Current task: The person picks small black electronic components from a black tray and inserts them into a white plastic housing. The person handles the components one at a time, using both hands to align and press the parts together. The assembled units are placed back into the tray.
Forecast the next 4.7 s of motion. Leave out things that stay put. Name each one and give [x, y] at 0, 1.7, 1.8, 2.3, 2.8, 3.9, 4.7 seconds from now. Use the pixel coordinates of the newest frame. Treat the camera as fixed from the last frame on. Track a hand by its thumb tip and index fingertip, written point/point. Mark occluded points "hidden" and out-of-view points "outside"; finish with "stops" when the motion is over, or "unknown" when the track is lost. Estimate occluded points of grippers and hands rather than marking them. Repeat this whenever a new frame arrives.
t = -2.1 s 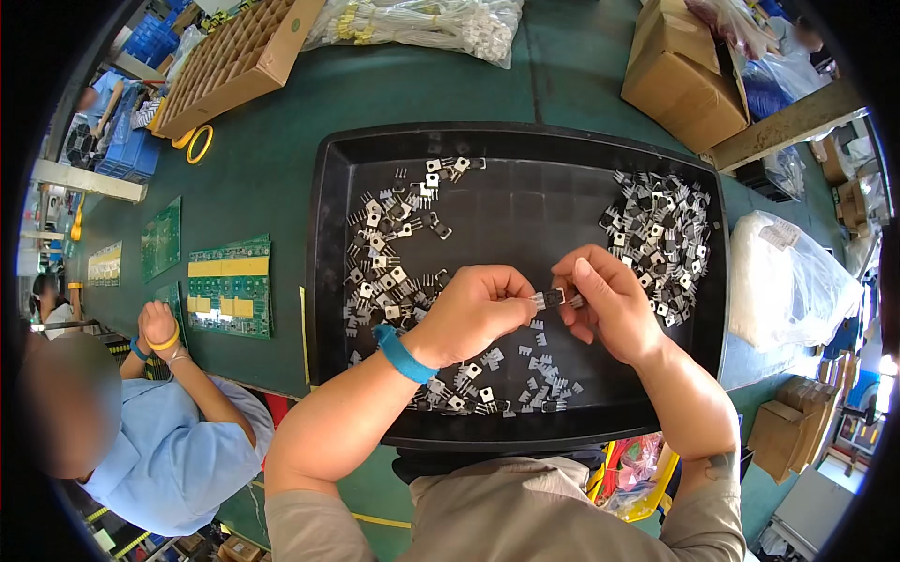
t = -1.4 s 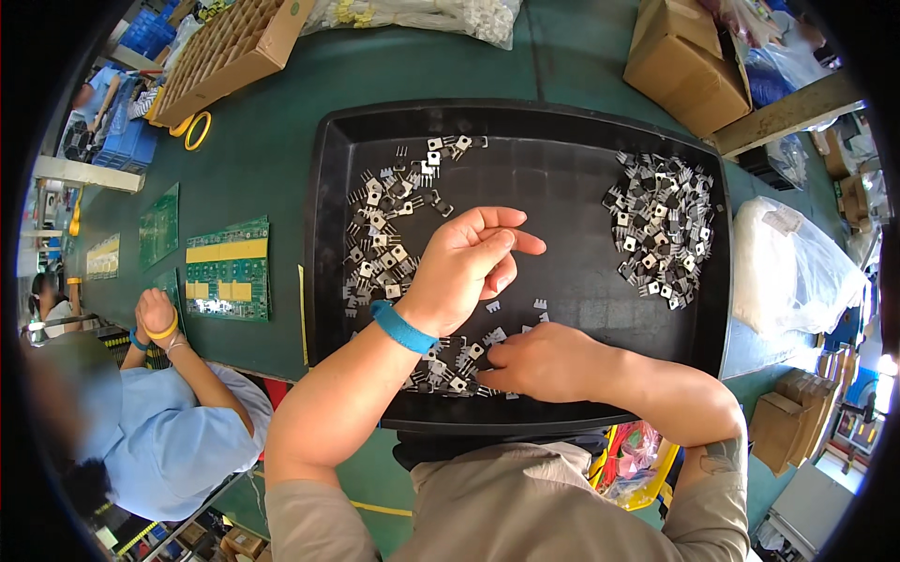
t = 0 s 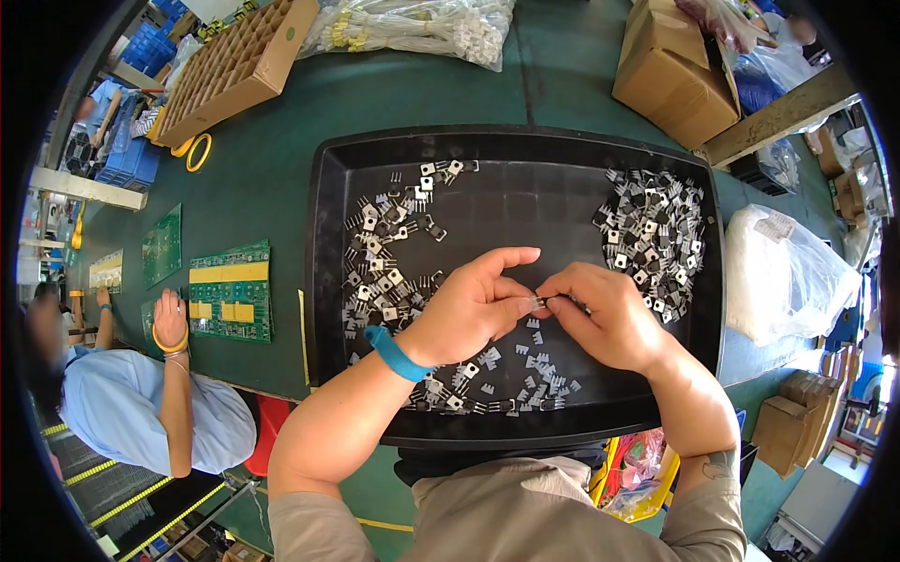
left hand: [528, 303]/[536, 262] [516, 292]/[532, 278] [515, 292]/[532, 275] [508, 280]/[518, 267] [510, 277]/[516, 254] [523, 296]/[527, 287] [496, 284]/[511, 263]
right hand: [560, 299]/[553, 291] [520, 407]/[513, 398] [517, 408]/[508, 397] [535, 324]/[533, 314] [544, 304]/[552, 286] [548, 303]/[549, 286] [545, 326]/[541, 316]

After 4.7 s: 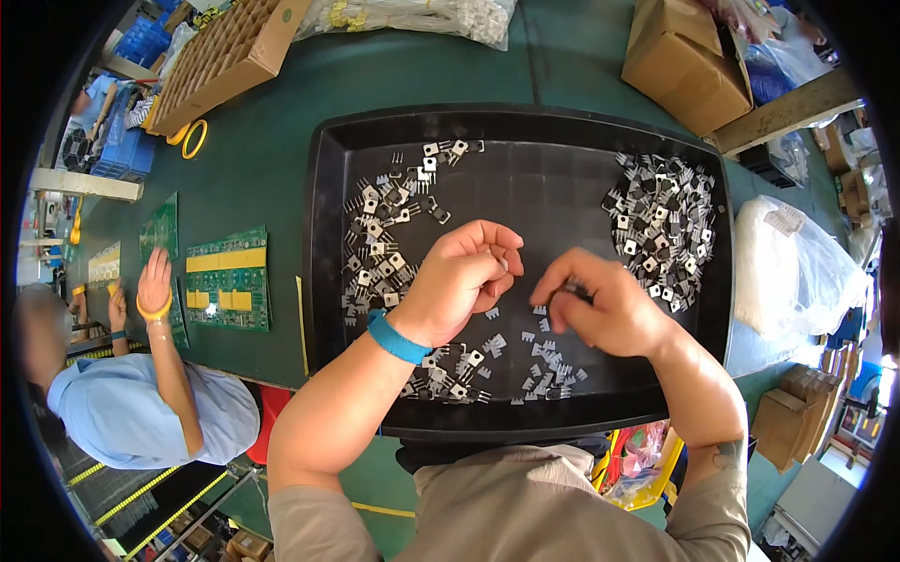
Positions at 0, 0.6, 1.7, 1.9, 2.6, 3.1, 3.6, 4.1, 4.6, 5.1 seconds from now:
small white plastic housing: [503, 263] [523, 264] [525, 263] [525, 262] hidden hidden [543, 270] [540, 288] [543, 285] [550, 281]
left hand: [502, 268]/[518, 247] [519, 268]/[524, 244] [519, 264]/[533, 252] [519, 265]/[534, 253] [510, 271]/[523, 268] [539, 281]/[551, 293] [533, 271]/[541, 273] [532, 285]/[541, 281] [535, 281]/[547, 288] [536, 282]/[548, 290]
right hand: [553, 314]/[549, 303] [550, 361]/[541, 339] [554, 338]/[558, 318] [540, 352]/[549, 326] [529, 360]/[541, 344] [550, 295]/[572, 282] [581, 297]/[563, 277] [581, 299]/[576, 279] [571, 300]/[577, 287] [568, 292]/[575, 282]

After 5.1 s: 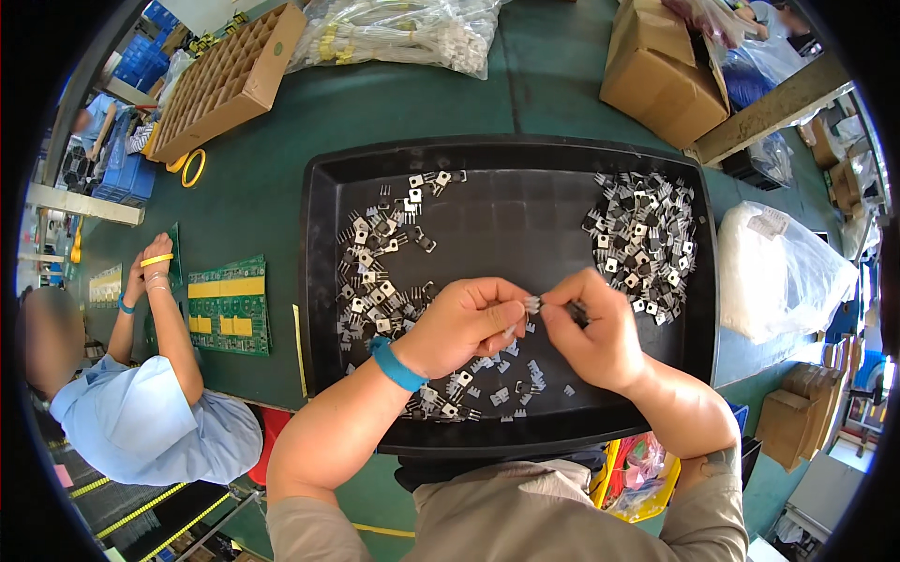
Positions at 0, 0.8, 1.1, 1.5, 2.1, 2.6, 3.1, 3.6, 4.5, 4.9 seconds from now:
black three-pin transistor: [499, 396] [499, 396] [499, 396] [499, 396] [499, 396] [499, 396] [541, 293] [534, 304] [537, 305] [531, 312]
small white plastic housing: hidden hidden hidden hidden hidden [490, 294] [506, 301] [521, 308] stops
left hand: [518, 305]/[530, 312] [517, 301]/[523, 310] [518, 303]/[524, 311] [523, 319]/[521, 320] [498, 291]/[511, 283] [494, 302]/[512, 282] [514, 304]/[531, 283] [520, 315]/[528, 275] [520, 315]/[523, 319] [520, 316]/[518, 318]
right hand: [548, 314]/[555, 304] [549, 311]/[562, 301] [547, 315]/[558, 303] [539, 323]/[541, 304] [534, 366]/[519, 355] [530, 410]/[530, 396] [556, 301]/[550, 284] [553, 306]/[543, 295] [552, 309]/[543, 293] [544, 315]/[531, 304]

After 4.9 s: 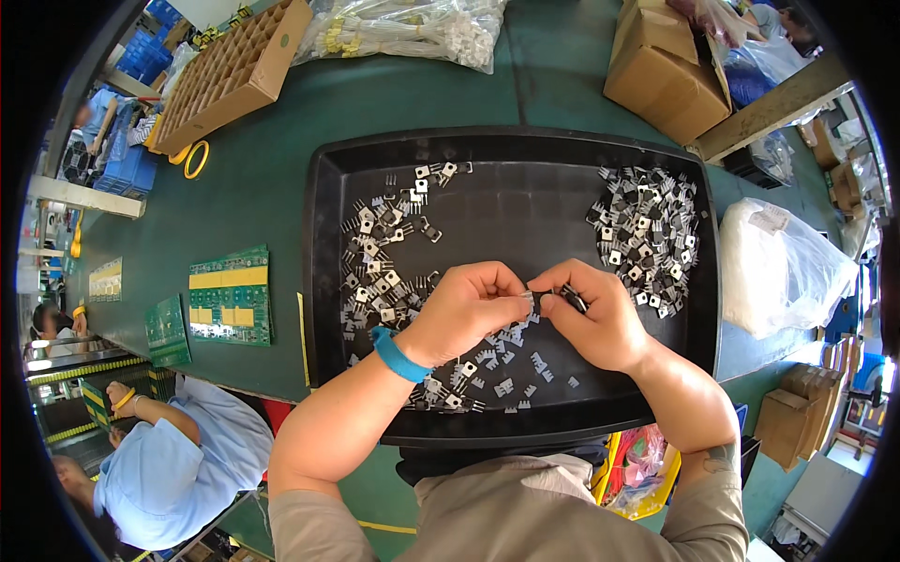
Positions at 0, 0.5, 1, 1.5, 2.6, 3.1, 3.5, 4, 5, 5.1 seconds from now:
right hand: [550, 303]/[537, 292] [558, 301]/[551, 284] [562, 300]/[557, 283] [556, 305]/[549, 290] [604, 349]/[592, 293] [496, 359]/[482, 319] [511, 362]/[507, 354] [493, 359]/[487, 334] [510, 370]/[503, 360] [489, 377]/[484, 364]

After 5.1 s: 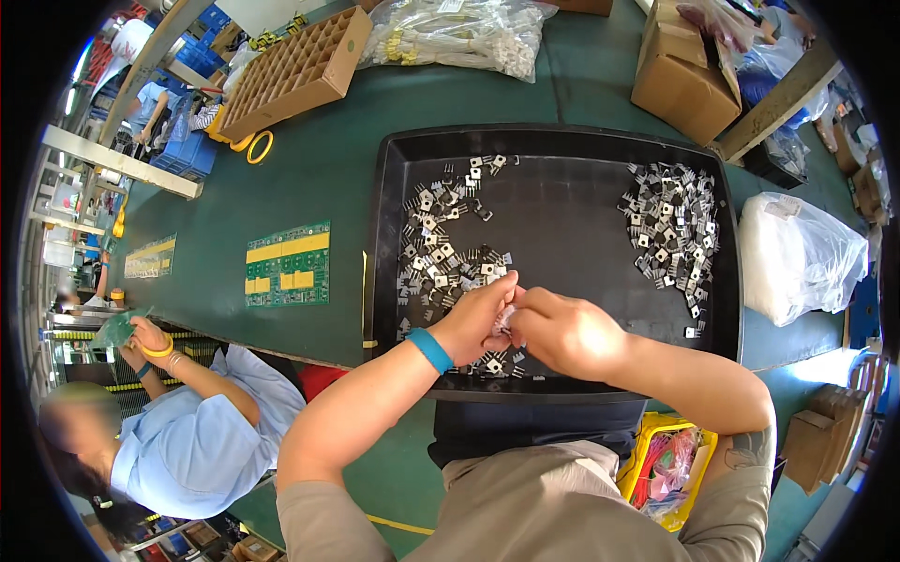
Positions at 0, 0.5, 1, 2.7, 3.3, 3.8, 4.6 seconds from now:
handful of white plastic housings: [503, 320] [457, 308] [394, 290] [530, 277] hidden hidden hidden
left hand: [512, 275]/[523, 307] [510, 281]/[508, 310] [390, 238]/[404, 275] [537, 243]/[552, 247] [551, 264]/[561, 266] [556, 266]/[567, 271] [557, 269]/[569, 272]
right hand: [529, 337]/[525, 323] [488, 204]/[492, 171] [428, 287]/[430, 242] [588, 259]/[592, 250] [604, 257]/[603, 245] [597, 270]/[598, 257] [588, 276]/[594, 265]

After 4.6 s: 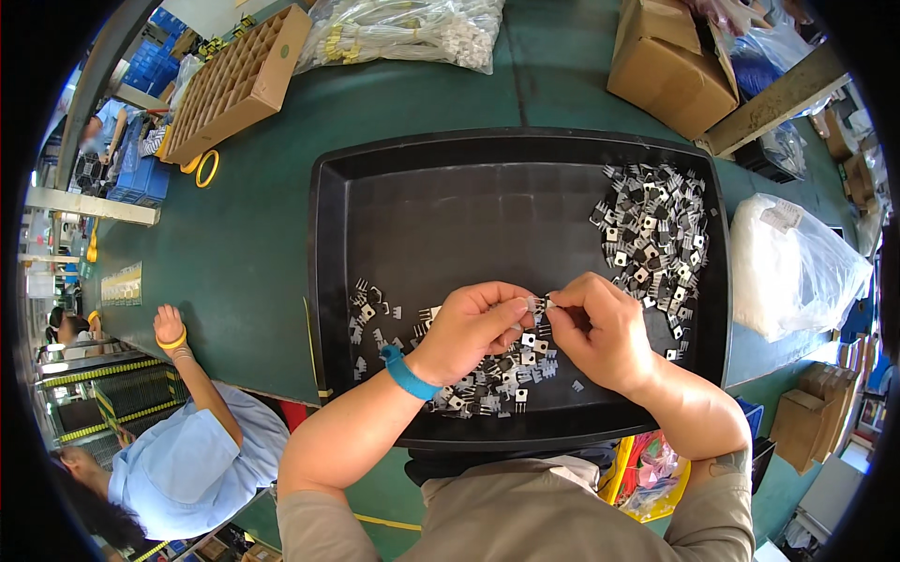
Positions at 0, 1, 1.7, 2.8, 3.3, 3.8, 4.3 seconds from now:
left hand: [520, 303]/[535, 303] [528, 318]/[525, 322] [514, 312]/[526, 305] [534, 329]/[541, 298] [528, 321]/[539, 309] [528, 325]/[529, 331] [526, 316]/[526, 322]
right hand: [555, 314]/[561, 302] [550, 310]/[546, 305] [566, 351]/[577, 324] [560, 328]/[558, 317] [559, 319]/[557, 310] [554, 325]/[551, 316] [557, 318]/[557, 308]

